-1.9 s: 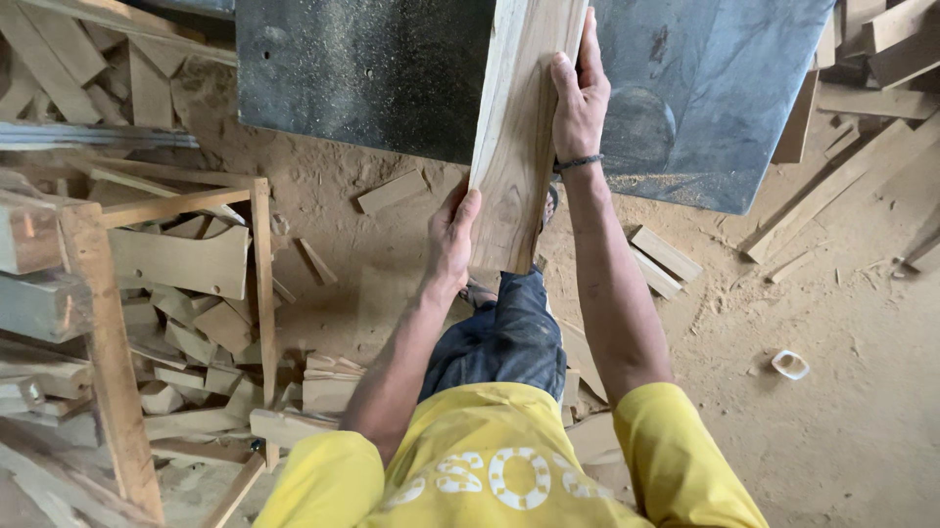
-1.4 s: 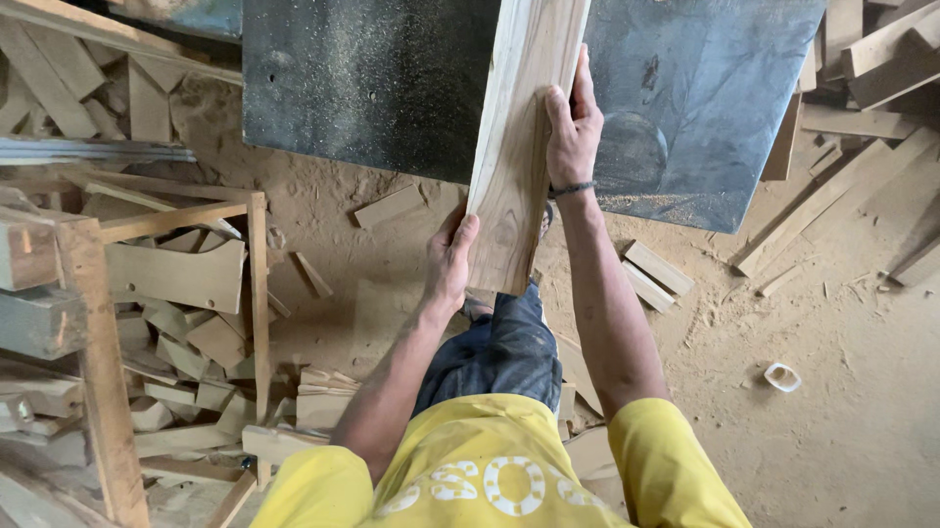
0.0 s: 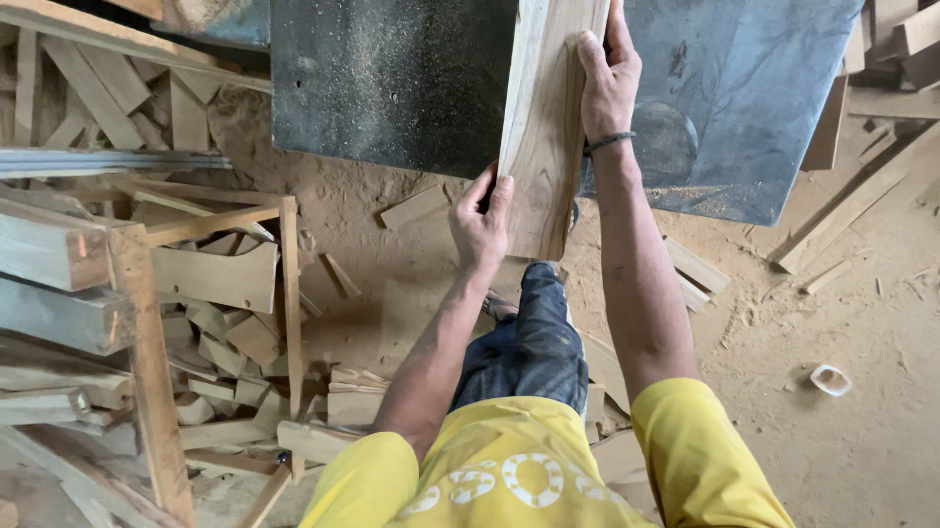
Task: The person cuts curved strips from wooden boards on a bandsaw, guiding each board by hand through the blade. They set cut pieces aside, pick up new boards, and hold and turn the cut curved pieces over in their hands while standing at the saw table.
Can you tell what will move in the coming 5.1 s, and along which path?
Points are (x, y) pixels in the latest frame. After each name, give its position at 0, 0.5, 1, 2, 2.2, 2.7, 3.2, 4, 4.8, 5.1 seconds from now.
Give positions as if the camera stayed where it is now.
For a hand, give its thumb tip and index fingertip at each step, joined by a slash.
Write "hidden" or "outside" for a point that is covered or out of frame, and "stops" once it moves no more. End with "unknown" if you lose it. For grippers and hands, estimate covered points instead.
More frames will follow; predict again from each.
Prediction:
curved wooden board: (549, 125) (549, 110) (551, 107) (555, 109) (555, 107) (552, 102) (556, 97) (564, 88) (565, 83) (554, 79)
left hand: (506, 180)/(498, 160) (505, 169)/(493, 152) (502, 174)/(493, 153) (504, 172)/(497, 144) (506, 167)/(500, 140) (507, 153)/(494, 131) (511, 140)/(498, 118) (520, 117)/(508, 91) (527, 93)/(514, 68) (528, 161)/(509, 114)
right hand: (585, 20)/outside (562, 158)/(594, 113) (560, 157)/(592, 111) (563, 149)/(597, 103) (563, 145)/(599, 99) (563, 135)/(596, 86) (568, 118)/(602, 69) (578, 92)/(612, 41) (583, 56)/(617, 3) (579, 49)/outside

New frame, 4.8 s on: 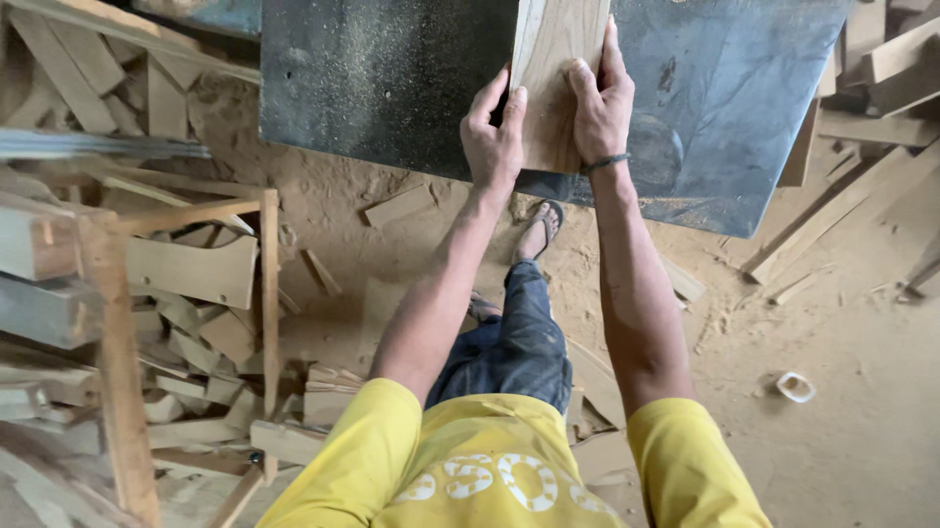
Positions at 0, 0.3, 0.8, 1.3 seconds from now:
left hand: (520, 90)/(508, 65) (519, 157)/(502, 110) (516, 142)/(507, 113) (517, 126)/(512, 115)
right hand: (577, 57)/(611, 6) (573, 49)/outside (577, 28)/outside (581, 13)/(583, 8)

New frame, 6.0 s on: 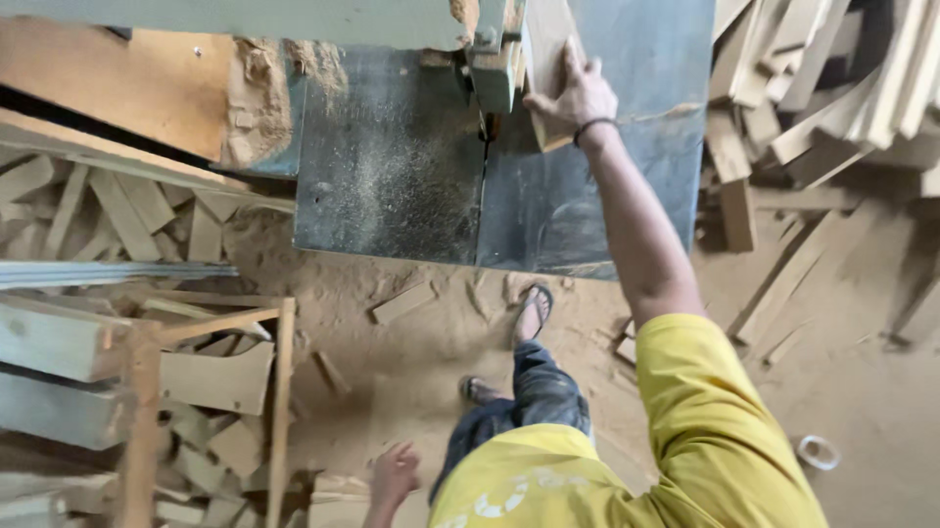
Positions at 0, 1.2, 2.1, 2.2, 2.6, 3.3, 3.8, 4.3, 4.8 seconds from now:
curved wooden board: (551, 66) (467, 335) (462, 300) (462, 300) (478, 301) (485, 296) (483, 299) (480, 298) (473, 289)
left hand: (420, 445)/(418, 435) (422, 464)/(429, 439) (412, 416)/(419, 400) (414, 416)/(420, 401) (425, 431)/(432, 408) (437, 418)/(445, 399) (437, 421)/(443, 401) (433, 414)/(439, 396) (421, 405)/(427, 387)
right hand: (526, 100)/(576, 23) (476, 304)/(503, 269) (476, 239)/(499, 205) (477, 239)/(499, 205) (498, 254)/(521, 217) (497, 237)/(525, 203) (497, 238)/(524, 205) (498, 235)/(525, 204) (495, 260)/(518, 229)

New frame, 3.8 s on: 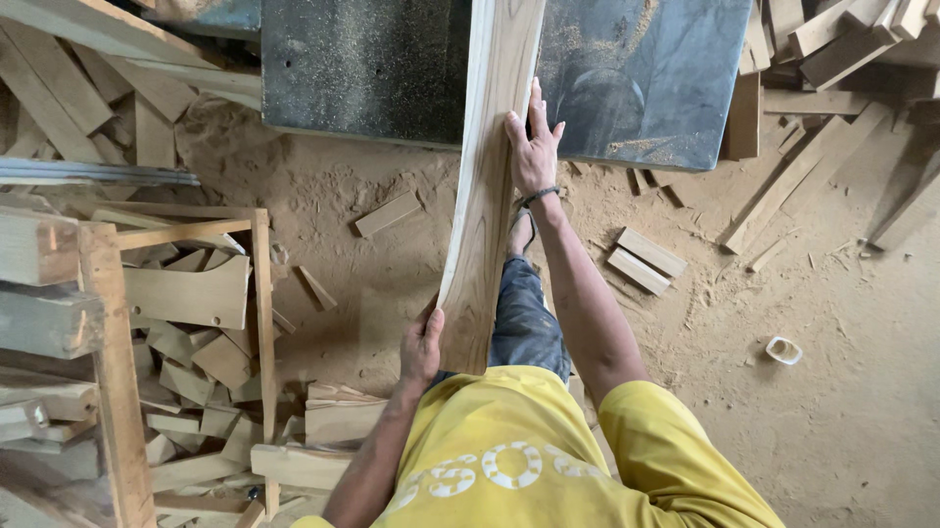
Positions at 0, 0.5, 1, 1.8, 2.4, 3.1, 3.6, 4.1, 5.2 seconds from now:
curved wooden board: (488, 179) (484, 179) (476, 169) (480, 170) (489, 166) (497, 159) (490, 159) (492, 158) (490, 149)
left hand: (437, 311)/(441, 293) (432, 306)/(436, 290) (420, 295)/(424, 279) (429, 284)/(432, 269) (439, 278)/(443, 265) (454, 282)/(454, 266) (446, 275)/(448, 261) (448, 269)/(450, 256) (447, 250)/(451, 243)
right hand: (506, 105)/(538, 65) (506, 102)/(538, 65) (502, 133)/(529, 96) (509, 113)/(534, 75) (515, 100)/(539, 63) (521, 105)/(543, 68) (516, 136)/(536, 99) (516, 134)/(535, 98) (517, 108)/(536, 72)

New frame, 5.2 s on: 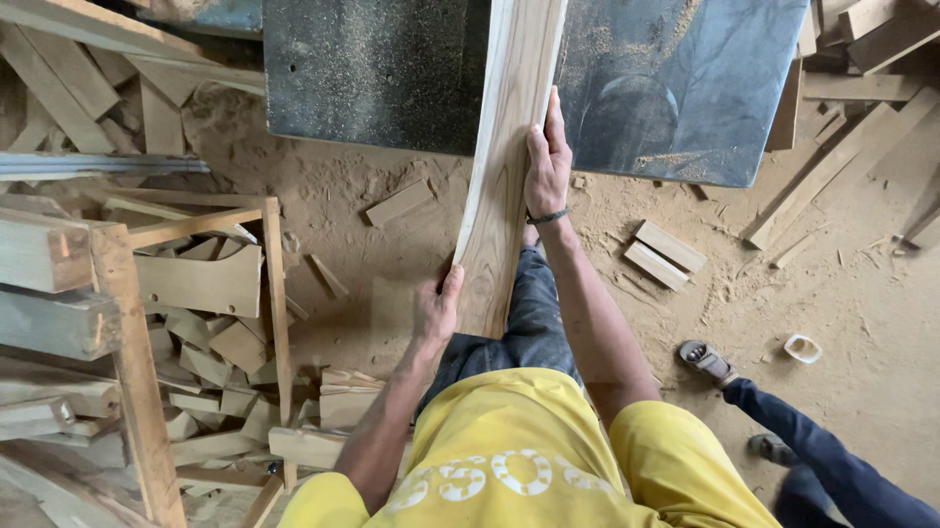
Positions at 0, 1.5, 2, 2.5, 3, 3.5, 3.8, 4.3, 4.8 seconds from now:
curved wooden board: (505, 164) (509, 148) (512, 142) (509, 136) (508, 130) (506, 123) (507, 120) (511, 115) (513, 108)
left hand: (458, 270)/(462, 258) (463, 241)/(463, 225) (466, 229)/(466, 214) (465, 219)/(467, 205) (466, 206)/(467, 192) (463, 193)/(463, 180) (465, 186)/(465, 174) (468, 174)/(466, 159) (472, 163)/(468, 149)
right hand: (535, 122)/(557, 82) (542, 78)/(566, 35) (544, 64)/(567, 20) (546, 51)/(571, 4) (547, 32)/outside (547, 15)/outside (549, 5)/outside outside outside

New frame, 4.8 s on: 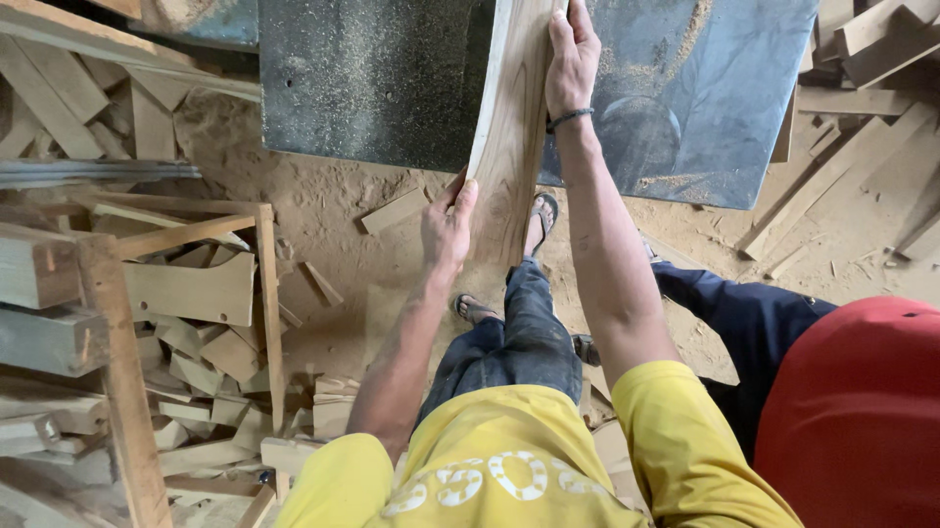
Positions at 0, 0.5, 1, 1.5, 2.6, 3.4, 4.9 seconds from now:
curved wooden board: (514, 129) (516, 123) (518, 128) (518, 118) (517, 111) (520, 105) (521, 103)
left hand: (472, 184)/(467, 168) (473, 178)/(470, 163) (474, 199)/(470, 186) (477, 178)/(475, 165) (472, 165)/(469, 138) (470, 167)/(468, 142) (477, 133)/(474, 107)
right hand: outside outside (533, 161)/(556, 118) (538, 162)/(559, 115) (537, 174)/(551, 134) (536, 175)/(551, 135) (545, 140)/(560, 103)

